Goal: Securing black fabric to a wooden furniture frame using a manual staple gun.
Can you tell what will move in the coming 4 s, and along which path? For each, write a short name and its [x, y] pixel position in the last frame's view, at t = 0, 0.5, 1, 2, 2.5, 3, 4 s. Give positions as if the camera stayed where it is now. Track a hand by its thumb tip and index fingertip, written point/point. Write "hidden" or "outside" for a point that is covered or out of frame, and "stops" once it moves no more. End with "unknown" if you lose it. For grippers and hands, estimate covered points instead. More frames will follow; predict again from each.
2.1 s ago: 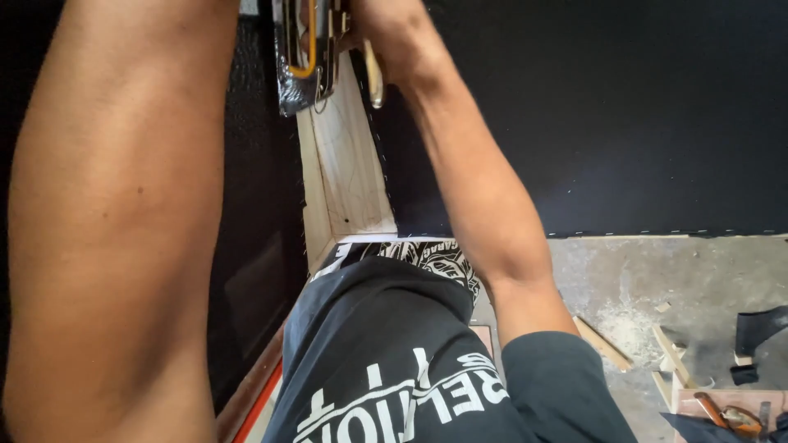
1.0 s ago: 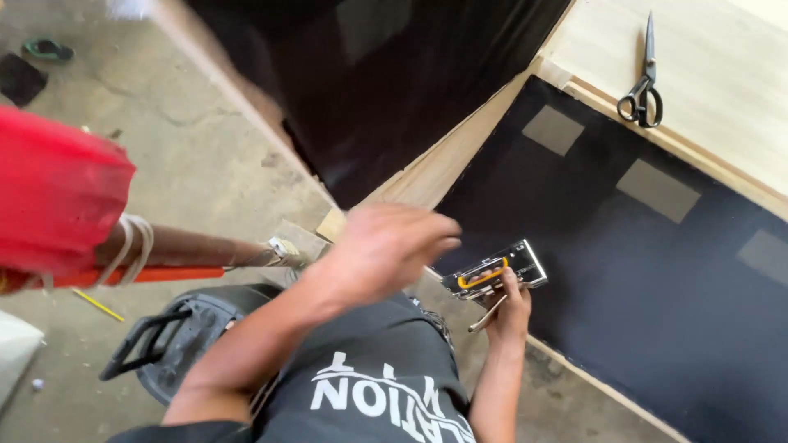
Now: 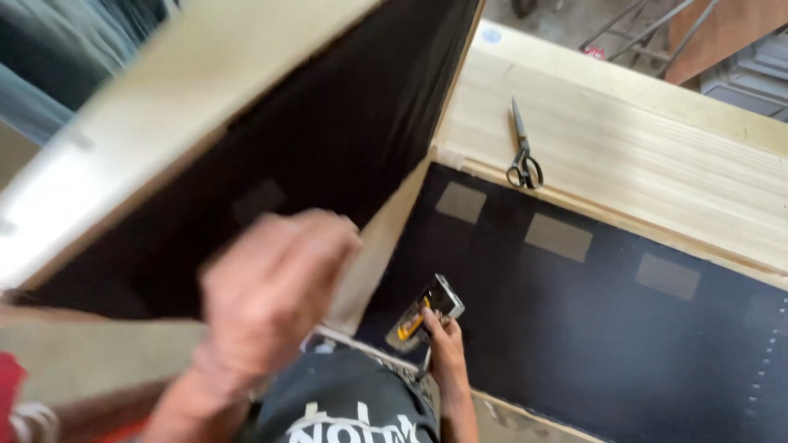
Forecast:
chrome and yellow staple gun: [426, 315] [499, 342] [499, 328] [506, 331] [499, 326] [486, 292] [430, 115]
left hand: [349, 244]/[352, 240] [364, 194]/[367, 208] [343, 44]/[352, 39] [336, 49]/[334, 69] unknown
right hand: [425, 309]/[424, 313] [496, 335]/[491, 330] [504, 323]/[498, 323] [508, 326]/[499, 321] [502, 324]/[496, 320] [484, 297]/[474, 293] [419, 152]/[436, 177]

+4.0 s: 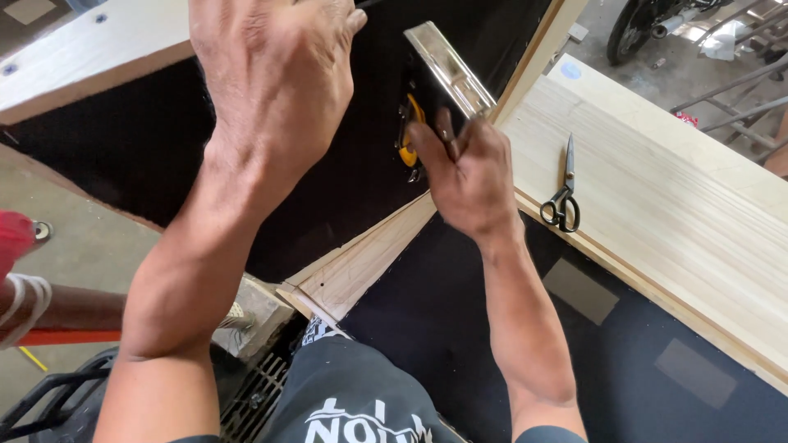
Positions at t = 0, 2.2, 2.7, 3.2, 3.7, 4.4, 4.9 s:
chrome and yellow staple gun: [437, 98] [419, 287] [359, 241] [289, 118] [286, 108] [401, 245] [514, 161]
left hand: outside/[311, 57] [220, 51]/[172, 56] [234, 46]/[175, 69] [124, 36]/[161, 74] [82, 29]/[145, 84] [194, 19]/[171, 109] outside
right hand: [415, 132]/[431, 167] [412, 300]/[413, 268] [340, 267]/[338, 226] [264, 155]/[298, 203] [258, 134]/[306, 199] [393, 258]/[395, 273] [507, 173]/[486, 177]

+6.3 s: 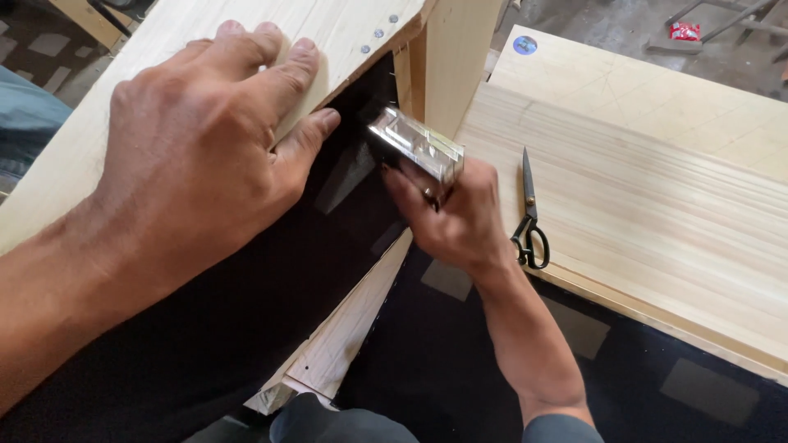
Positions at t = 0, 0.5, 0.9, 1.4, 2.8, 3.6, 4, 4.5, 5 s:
chrome and yellow staple gun: [411, 150] [386, 144] [385, 151] [400, 197] [325, 210] [313, 234] [305, 232] [305, 260] [349, 263]
left hand: [335, 113]/[315, 46] [328, 104]/[314, 35] [327, 100]/[309, 37] [302, 180]/[281, 84] [256, 148]/[279, 112] [222, 210]/[213, 153] [202, 206]/[211, 153] [186, 225]/[215, 169] [251, 199]/[199, 189]
right hand: [398, 167]/[399, 156] [368, 183]/[398, 193] [356, 182]/[386, 208] [383, 235]/[406, 254] [306, 248]/[338, 250] [306, 267]/[342, 282] [279, 261]/[303, 265] [288, 299]/[322, 310] [333, 293]/[368, 327]

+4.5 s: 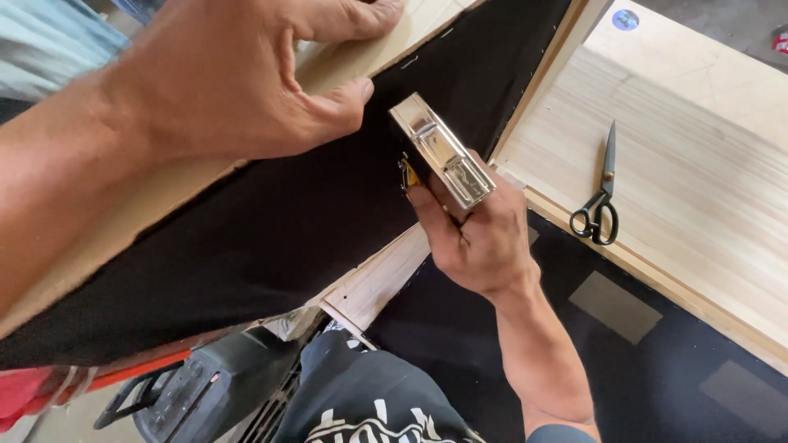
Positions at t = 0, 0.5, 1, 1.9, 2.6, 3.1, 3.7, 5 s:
chrome and yellow staple gun: [438, 154] [479, 166] [503, 222] [500, 230] [450, 135] [443, 128] [409, 166] [406, 313]
left hand: [358, 80]/[392, 31] [412, 73]/[367, 52] [422, 77]/[408, 74] [388, 257]/[395, 286] [383, 88]/[383, 0] [384, 90]/outside [346, 52]/[371, 25] unknown
right hand: [415, 188]/[441, 208] [454, 194]/[481, 234] [485, 242]/[505, 271] [484, 245]/[485, 262] [428, 176]/[457, 202] [412, 152]/[416, 139] [388, 196]/[402, 175] [432, 321]/[411, 294]

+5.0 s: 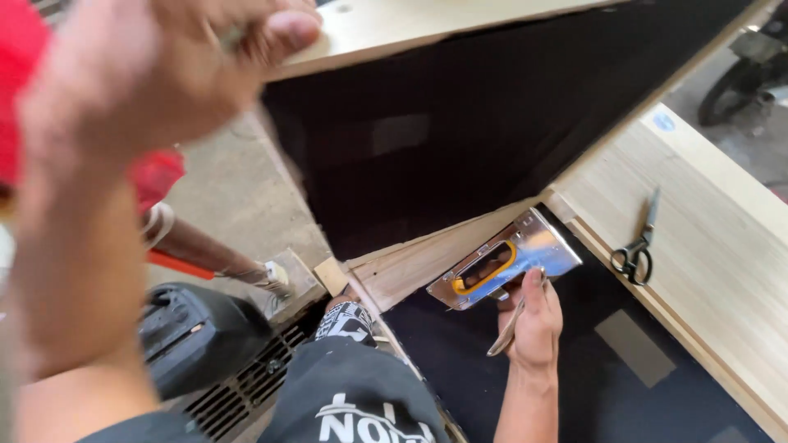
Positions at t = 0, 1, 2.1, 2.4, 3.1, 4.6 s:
chrome and yellow staple gun: [505, 260] [402, 193] [369, 160] [386, 192] [411, 137] [499, 120]
right hand: [536, 267]/[509, 246] [377, 228]/[402, 268] [344, 188]/[354, 173] [360, 219]/[381, 257] [381, 159]/[404, 211] [464, 142]/[465, 138]

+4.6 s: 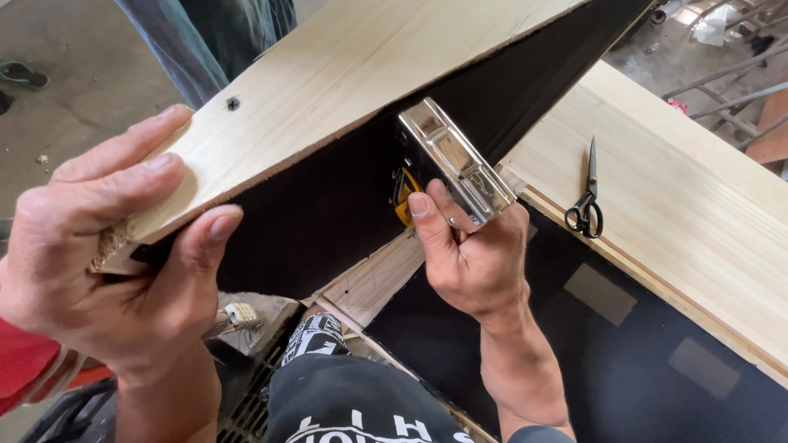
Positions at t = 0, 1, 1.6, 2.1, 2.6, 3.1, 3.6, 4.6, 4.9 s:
chrome and yellow staple gun: [448, 166] [491, 141] [486, 189] [467, 382] [465, 428] outside outside outside [523, 442]
left hand: [239, 201]/[161, 180] [227, 202]/[161, 176] [212, 203]/[152, 161] [129, 172]/[146, 159] [264, 326]/[263, 326] [290, 294]/[270, 304] [297, 296]/[293, 311] [292, 301]/[295, 301] [287, 307]/[286, 316]
right hand: [416, 199]/[416, 192] [464, 170]/[482, 206] [468, 215]/[467, 230] [465, 386]/[468, 402] [465, 429]/outside outside outside outside outside

